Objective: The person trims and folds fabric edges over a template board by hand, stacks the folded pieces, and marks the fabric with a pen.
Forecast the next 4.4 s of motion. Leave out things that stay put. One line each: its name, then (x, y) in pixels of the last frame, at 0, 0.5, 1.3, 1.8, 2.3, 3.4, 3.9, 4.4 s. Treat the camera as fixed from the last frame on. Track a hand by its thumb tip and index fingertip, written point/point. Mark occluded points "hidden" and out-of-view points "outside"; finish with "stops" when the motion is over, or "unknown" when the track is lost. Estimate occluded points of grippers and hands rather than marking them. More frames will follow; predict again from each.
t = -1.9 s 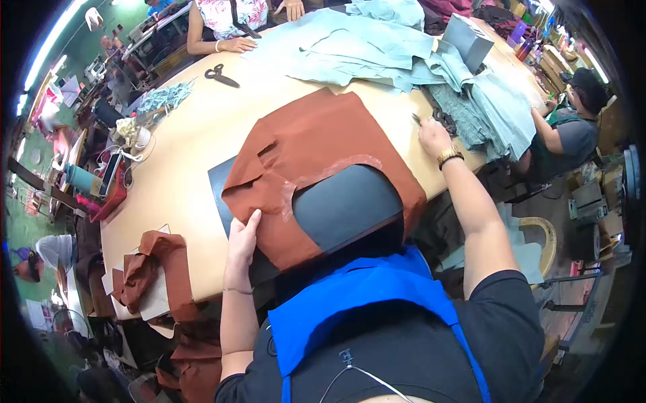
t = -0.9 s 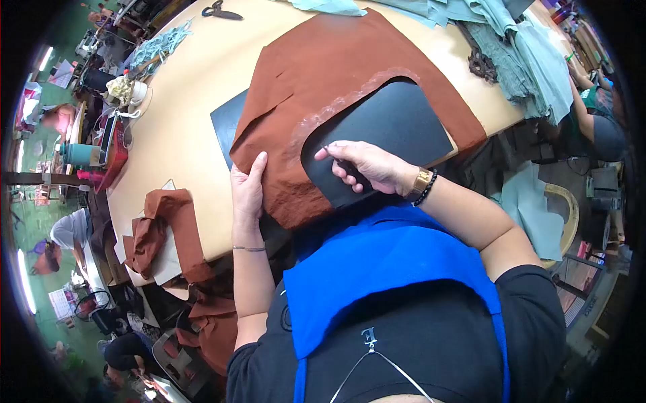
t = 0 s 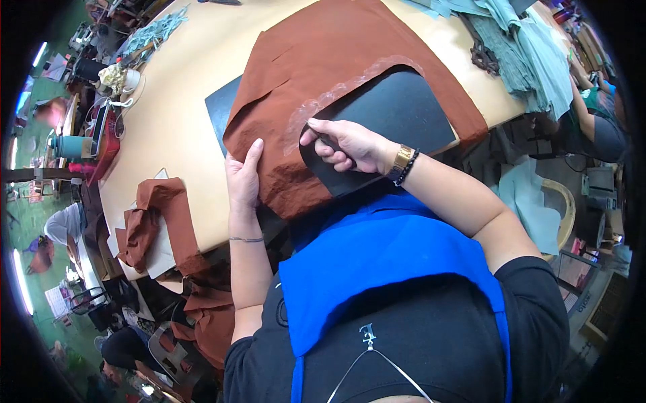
rust-brown fabric panel: (313, 58) (311, 61) (337, 46) (332, 45) (332, 44) (323, 48) (268, 103) (285, 120)
black thread snips: (325, 140) (324, 141) (407, 100) (396, 96) (391, 92) (384, 93) (446, 55) (463, 59)
left hand: (258, 140)/(252, 125) (258, 141)/(252, 126) (316, 82)/(313, 68) (323, 91)/(322, 89) (322, 94)/(322, 89) (322, 95)/(321, 91) (315, 155)/(291, 146) (288, 75)/(251, 56)
right hand: (312, 123)/(308, 144) (310, 123)/(307, 146) (407, 83)/(384, 90) (393, 82)/(374, 91) (387, 78)/(372, 88) (383, 79)/(368, 89) (434, 53)/(434, 54) (367, 128)/(374, 94)

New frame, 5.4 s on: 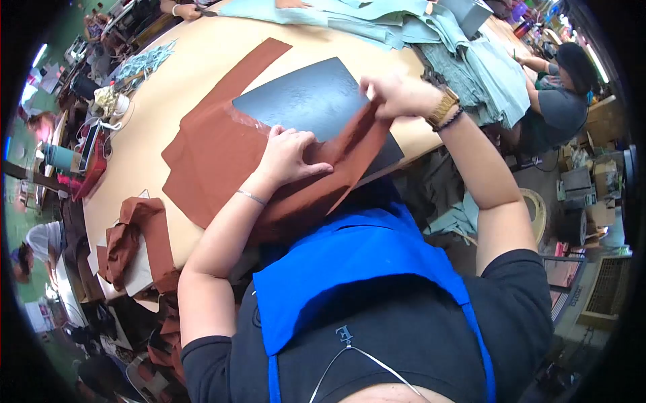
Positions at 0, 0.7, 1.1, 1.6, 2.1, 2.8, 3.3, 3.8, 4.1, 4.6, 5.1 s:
rust-brown fabric panel: (252, 176) (279, 180) (279, 181) (275, 181) (266, 177) (263, 178) (305, 149) (321, 159) (318, 166) (313, 174) (312, 172)
left hand: (328, 171)/(311, 150) (295, 142)/(304, 139) (286, 146)/(299, 145) (276, 140)/(288, 139) (265, 133)/(275, 130) (237, 132)/(241, 122) (299, 186)/(291, 142) (293, 143)/(289, 129) (287, 151)/(287, 143) (285, 151)/(286, 144) (262, 178)/(261, 174)
right hand: (377, 107)/(364, 93) (339, 141)/(333, 140) (338, 150)/(329, 144) (325, 156)/(312, 142) (315, 151)/(299, 136) (344, 172)/(346, 156) (332, 81)/(328, 68) (317, 123)/(308, 111) (314, 140)/(304, 119) (303, 158)/(293, 130) (295, 186)/(280, 154)

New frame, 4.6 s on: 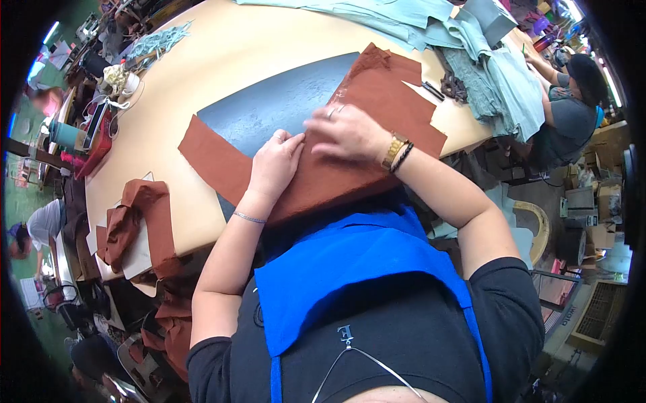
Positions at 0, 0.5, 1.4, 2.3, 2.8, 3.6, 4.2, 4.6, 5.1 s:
rust-brown fabric panel: (328, 171) (327, 170) (332, 162) (313, 175) (166, 276) (201, 336) (177, 345) stops
rust-brown fabric panel: (127, 217) (127, 217) (127, 217) (127, 217) (127, 217) (127, 217) (135, 206) (339, 152) (272, 69)
left hand: (299, 144)/(300, 137) (273, 170)/(272, 165) (248, 174)/(253, 172) (250, 216)/(218, 209) (107, 328)/(107, 317) (183, 306)/(181, 314) (155, 169)/(151, 172) (316, 181)/(309, 103) (204, 168)/(236, 163)
right hand: (317, 153)/(309, 123) (307, 181)/(294, 147) (302, 196)/(277, 163) (314, 187)/(301, 141) (286, 146)/(273, 121) (293, 150)/(284, 132) (293, 146)/(288, 131) (315, 124)/(321, 103) (329, 16)/outside

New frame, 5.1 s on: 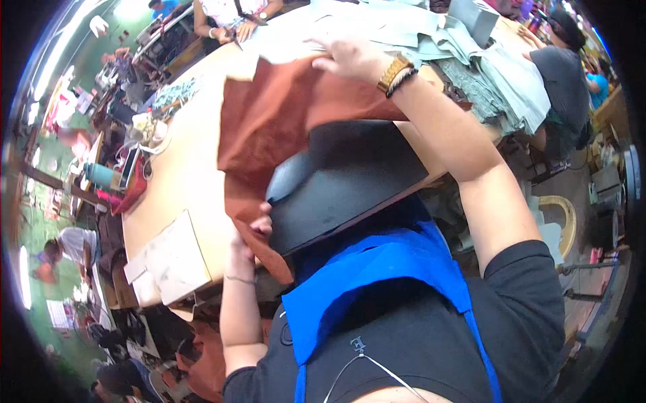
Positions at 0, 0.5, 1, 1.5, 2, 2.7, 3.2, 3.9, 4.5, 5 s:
rust-brown fabric panel: (283, 111) (314, 129) (315, 142) (318, 160) (317, 161) (268, 67) (300, 116) (288, 124) stops
black thread snips: hidden hidden hidden (424, 101) (387, 135) (365, 4) (359, 121) (316, 166) stops
left hand: (234, 202)/(262, 196) (255, 188)/(261, 185) (207, 194)/(219, 189) (246, 217)/(245, 207) (244, 216)/(244, 205) (166, 144)/(177, 127) (280, 185)/(276, 174) (286, 192)/(277, 176) stops
right hand: (319, 58)/(307, 37) (388, 118)/(394, 92) (402, 62)/(393, 58) (431, 110)/(429, 101) (386, 150)/(388, 134) (362, 2)/outside (364, 118)/(353, 127) (310, 157)/(310, 175) (310, 156)/(311, 174) (315, 158)/(314, 178)

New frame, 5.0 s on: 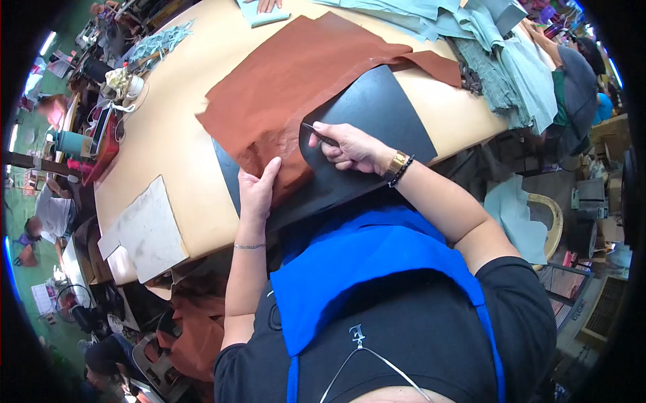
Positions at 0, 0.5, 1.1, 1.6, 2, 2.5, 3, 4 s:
rust-brown fabric panel: (286, 83) (293, 88) (288, 89) (285, 80) (276, 83) (269, 89) (269, 84) (263, 90)
black thread snips: (321, 135) (425, 66) (437, 94) (464, 73) (442, 78) (410, 86) (372, 98) (363, 91)
left hand: (277, 159)/(266, 141) (221, 156)/(212, 169) (293, 121)/(274, 92) (334, 103)/(329, 98) (332, 100)/(329, 96) (328, 98)/(326, 98) (324, 90)/(323, 90) (323, 91)/(320, 90)
right hand: (317, 123)/(313, 145) (411, 77)/(426, 62) (438, 93)/(441, 87) (455, 74)/(456, 74) (524, 79)/(523, 72) (520, 80)/(522, 76) (366, 79)/(358, 93) (359, 78)/(348, 92)

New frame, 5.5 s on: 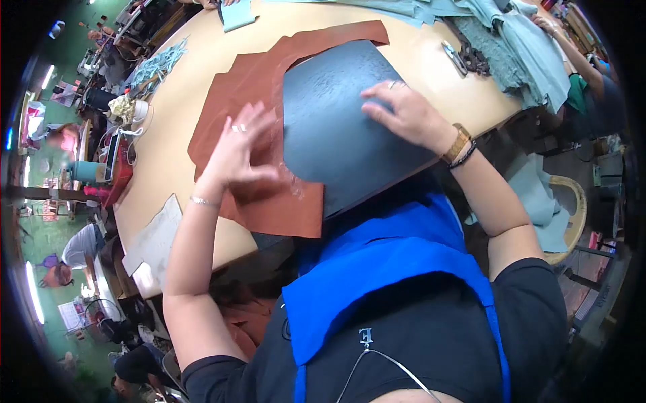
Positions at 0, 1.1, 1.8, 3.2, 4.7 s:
rust-brown fabric panel: (240, 111) (275, 164) (302, 173) (291, 171) (363, 153)
left hand: (279, 172)/(271, 115) (356, 157)/(336, 134) (316, 132)/(326, 127) (287, 120)/(298, 115) (364, 166)/(344, 127)
right hand: (369, 109)/(367, 95) (411, 78)/(402, 57) (368, 123)/(364, 123) (340, 138)/(320, 122) (364, 112)/(357, 101)

